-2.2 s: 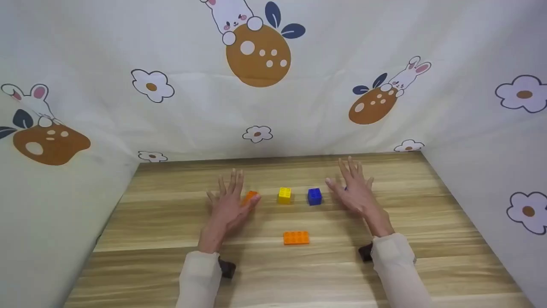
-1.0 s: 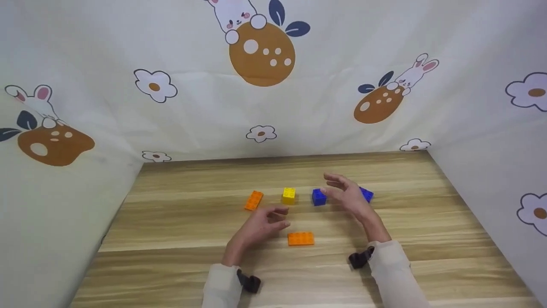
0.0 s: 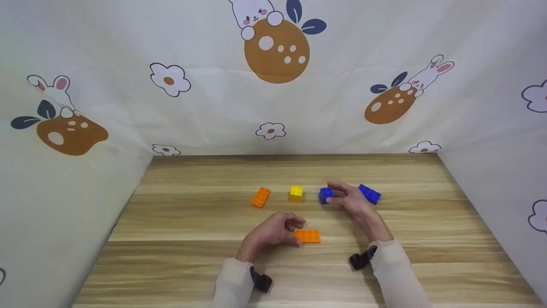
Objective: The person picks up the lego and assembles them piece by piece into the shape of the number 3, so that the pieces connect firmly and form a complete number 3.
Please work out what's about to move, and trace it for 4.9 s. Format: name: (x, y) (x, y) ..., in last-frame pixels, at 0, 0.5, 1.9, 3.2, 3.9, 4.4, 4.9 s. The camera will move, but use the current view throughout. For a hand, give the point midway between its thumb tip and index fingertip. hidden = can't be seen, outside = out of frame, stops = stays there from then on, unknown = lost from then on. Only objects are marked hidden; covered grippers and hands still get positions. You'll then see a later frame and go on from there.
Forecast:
square blue lego brick: (326, 196) (324, 197) (316, 215) (314, 228) stops
right hand: (324, 194) (323, 196) (315, 215) (317, 232) (315, 233) (324, 213) (347, 192)

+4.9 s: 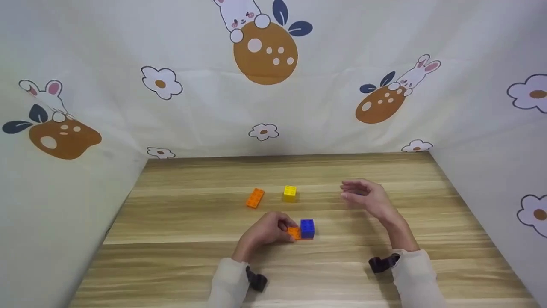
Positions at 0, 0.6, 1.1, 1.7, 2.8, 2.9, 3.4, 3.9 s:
long blue lego brick: (360, 193) (360, 193) (360, 193) (360, 193) (341, 185) (336, 186) (317, 196) (306, 211)
right hand: (339, 191) (366, 180) (371, 186) (363, 193) (342, 190) (338, 191) (318, 201) (308, 215)

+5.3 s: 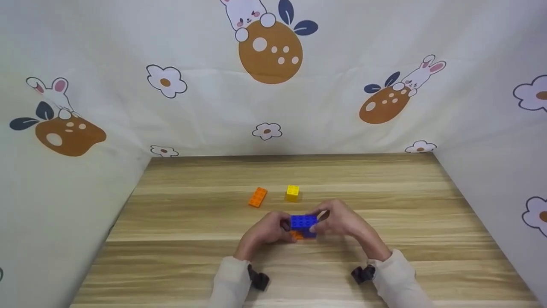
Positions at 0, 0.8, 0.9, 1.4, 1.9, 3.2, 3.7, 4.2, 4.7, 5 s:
square yellow lego brick: (293, 192) (293, 192) (293, 192) (293, 192) (293, 192) (293, 193) (294, 192) (292, 187) (300, 194) (304, 201)
left hand: (292, 237) (293, 237) (293, 237) (293, 237) (289, 228) (288, 193) (290, 194) (289, 189) (296, 196) (300, 203)

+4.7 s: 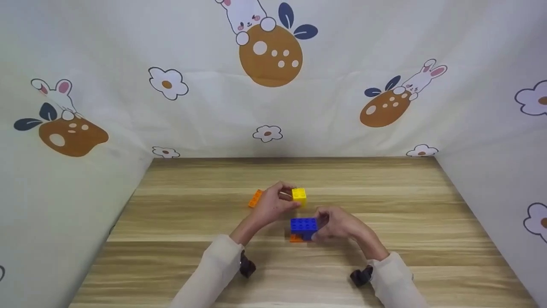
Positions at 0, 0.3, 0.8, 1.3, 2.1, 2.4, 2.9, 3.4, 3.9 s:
square yellow lego brick: (299, 197) (303, 204) (308, 213) (311, 217) stops
left hand: (295, 198) (300, 206) (305, 215) (308, 218) (308, 220) stops

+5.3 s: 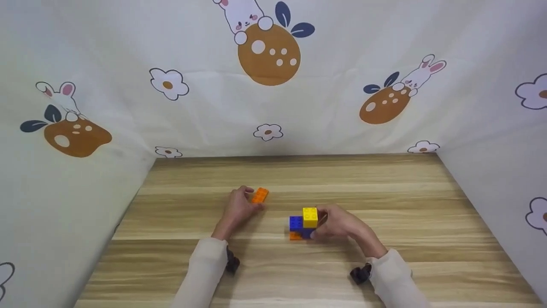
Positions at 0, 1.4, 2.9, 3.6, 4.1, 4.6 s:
flat orange lego brick: (259, 197) (271, 185) (303, 209) stops
left hand: (256, 201) (265, 191) (298, 211) (300, 213) stops

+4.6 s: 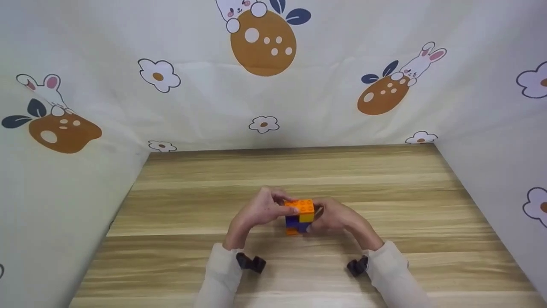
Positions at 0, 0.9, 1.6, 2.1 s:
flat orange lego brick: (294, 232) (294, 220) (301, 202) (302, 199)
square blue lego brick: (303, 229) (304, 215) (308, 194) (307, 189)
long blue lego brick: (297, 222) (297, 202) (302, 179) (300, 178)
square yellow lego brick: (307, 216) (307, 195) (311, 169) (307, 166)
flat orange lego brick: (299, 206) (300, 181) (305, 157) (300, 156)
left hand: (295, 209) (281, 181) (289, 186) (288, 188)
right hand: (303, 225) (302, 209) (307, 186) (306, 183)

